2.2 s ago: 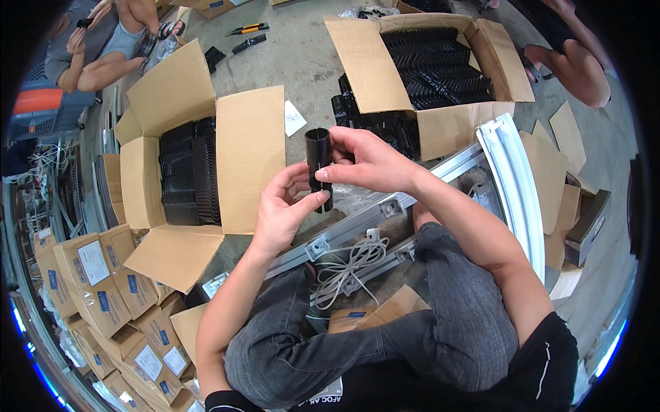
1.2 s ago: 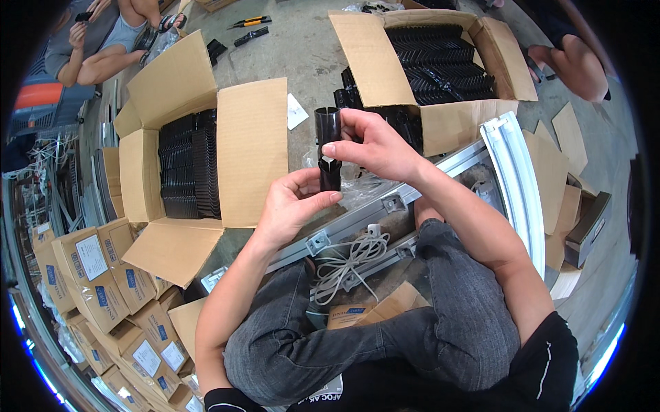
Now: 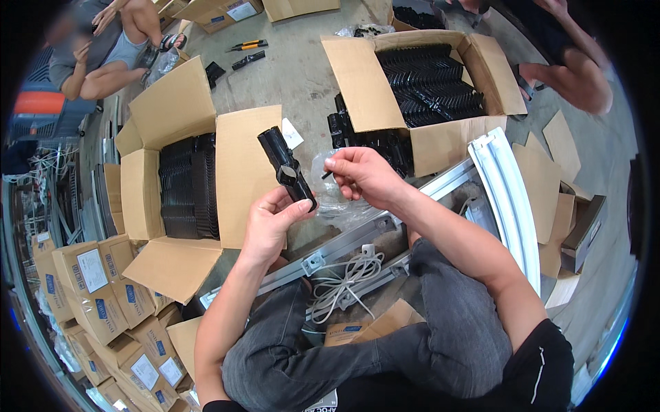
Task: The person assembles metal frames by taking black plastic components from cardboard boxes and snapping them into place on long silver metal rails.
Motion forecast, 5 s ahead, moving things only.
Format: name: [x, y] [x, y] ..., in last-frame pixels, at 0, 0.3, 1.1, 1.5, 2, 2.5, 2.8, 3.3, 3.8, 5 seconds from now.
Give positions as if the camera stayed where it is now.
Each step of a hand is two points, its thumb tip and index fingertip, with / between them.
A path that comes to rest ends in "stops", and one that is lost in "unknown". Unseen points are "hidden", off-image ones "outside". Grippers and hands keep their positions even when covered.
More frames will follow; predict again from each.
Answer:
black tubular pipe clamp: [287, 169] [290, 168] [310, 170] [311, 169] [314, 169] [317, 171] [322, 172] [324, 172] [323, 173] [331, 181]
small black bolt: [327, 174] [313, 180] [320, 180] [321, 180] [324, 180] hidden hidden hidden hidden hidden
left hand: [306, 205]/[306, 192] [310, 205]/[308, 189] [312, 205]/[304, 179] [314, 206]/[305, 178] [313, 205]/[303, 178] [313, 205]/[305, 179] [315, 207]/[306, 180] [315, 208]/[307, 182] [314, 206]/[306, 183] [325, 215]/[313, 194]
right hand: [329, 162]/[330, 170] [322, 175]/[319, 178] [323, 183]/[318, 181] [324, 182]/[318, 178] [326, 181]/[321, 179] [327, 182]/[323, 180] [331, 183]/[326, 183] [332, 182]/[329, 181] [330, 181]/[326, 185] [322, 189]/[324, 190]

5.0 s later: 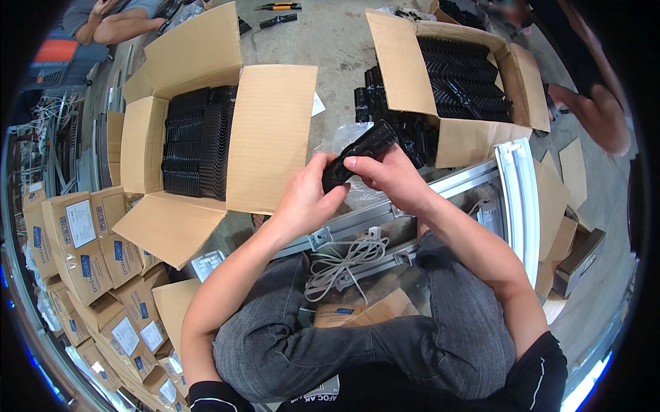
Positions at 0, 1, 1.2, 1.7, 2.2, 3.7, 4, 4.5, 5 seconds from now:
black tubular pipe clamp: [358, 154] [335, 146] [340, 148] stops
left hand: [344, 189]/[335, 165] [337, 173]/[329, 170] [342, 175]/[333, 173] [338, 178]/[327, 172] stops
right hand: [349, 161]/[351, 163] [376, 142]/[367, 143] [366, 151]/[361, 151] [350, 172]/[350, 162] [351, 175]/[348, 164] stops

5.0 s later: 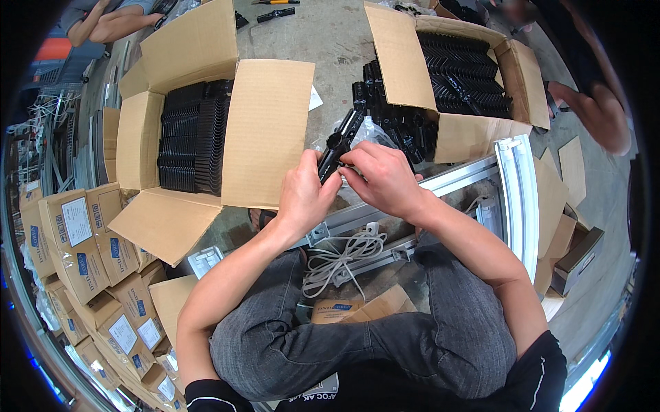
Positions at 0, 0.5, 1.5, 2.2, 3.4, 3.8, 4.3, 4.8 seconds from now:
right hand: [345, 172]/[348, 162] [344, 170]/[351, 165] [343, 169]/[352, 166] [340, 168]/[352, 166] [344, 160]/[349, 168] [352, 160]/[358, 150] [347, 173]/[348, 159] [345, 166]/[355, 167]

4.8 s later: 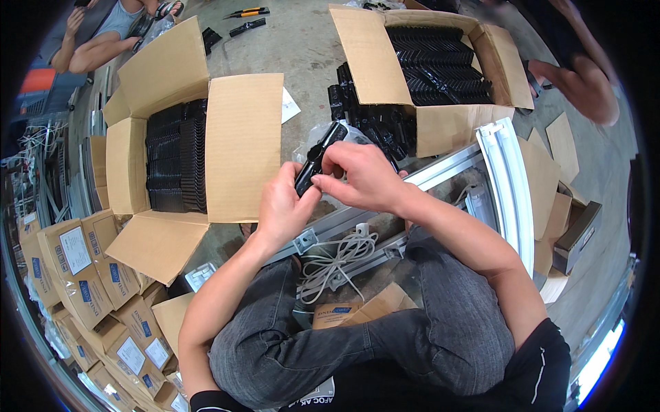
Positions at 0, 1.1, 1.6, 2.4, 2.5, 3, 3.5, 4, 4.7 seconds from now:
black tubular pipe clamp: [319, 156] [329, 163] [384, 111] hidden hidden hidden hidden hidden hidden
left hand: [316, 184]/[306, 178] [300, 165]/[295, 161] [289, 157]/[284, 148] [148, 89]/[150, 91] [162, 99]/[164, 100] [199, 120]/[198, 101] [205, 129]/[203, 111] [190, 129]/[194, 109] [192, 140]/[180, 126]
right hand: [322, 173]/[333, 172] [345, 178]/[353, 164] [376, 112]/[385, 109] [373, 120]/[386, 116] [363, 128]/[373, 125] [362, 165]/[372, 164] [366, 158]/[374, 158] stops

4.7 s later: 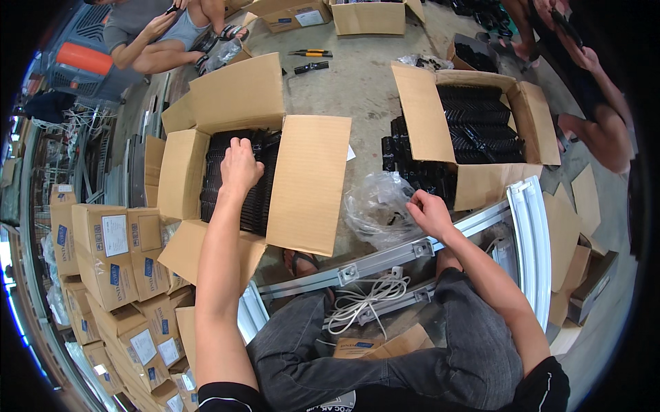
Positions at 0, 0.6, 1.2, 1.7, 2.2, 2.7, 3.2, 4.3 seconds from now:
black tubular pipe clamp: hidden [257, 149] [248, 168] [381, 193] [387, 201] [387, 214] [388, 216] [372, 200]
left hand: [254, 166]/[245, 150] [255, 165]/[241, 151] [246, 172]/[235, 176] [361, 224]/[361, 219] [359, 215]/[372, 221] [381, 238]/[381, 219] [381, 246]/[381, 222] [373, 241]/[377, 225]
right hand: [409, 205]/[415, 206] [409, 206]/[414, 205] [411, 198]/[414, 201] [375, 200]/[371, 200] [395, 197]/[387, 195] [383, 217]/[385, 219] [382, 214]/[381, 209] [366, 198]/[365, 202]

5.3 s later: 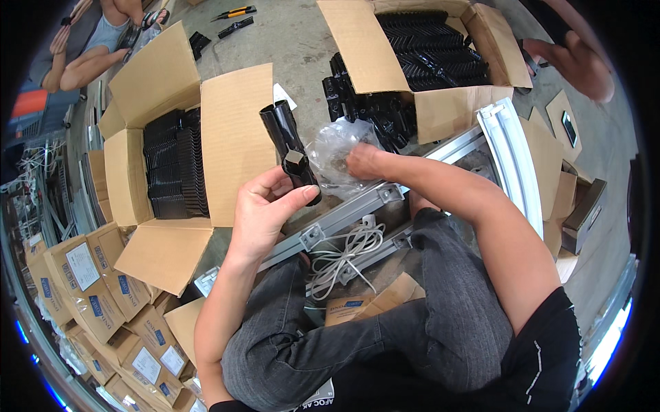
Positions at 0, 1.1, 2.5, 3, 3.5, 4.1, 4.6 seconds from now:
black tubular pipe clamp: [292, 157] [288, 153] [280, 152] [284, 165] [285, 164] [315, 157] [310, 160]
small black bolt: hidden [339, 158] [308, 158] [309, 168] [312, 170] hidden hidden
left hand: [312, 192]/[310, 170] [306, 185]/[308, 172] [304, 183]/[299, 161] [306, 192]/[301, 164] [307, 192]/[303, 163] [300, 182]/[291, 158] [313, 198]/[306, 176]
right hand: [357, 170]/[360, 169] [339, 154]/[340, 156] [319, 157]/[320, 155] [315, 174]/[313, 165] [318, 169]/[311, 164] [312, 178]/[310, 171] [309, 177]/[305, 171]

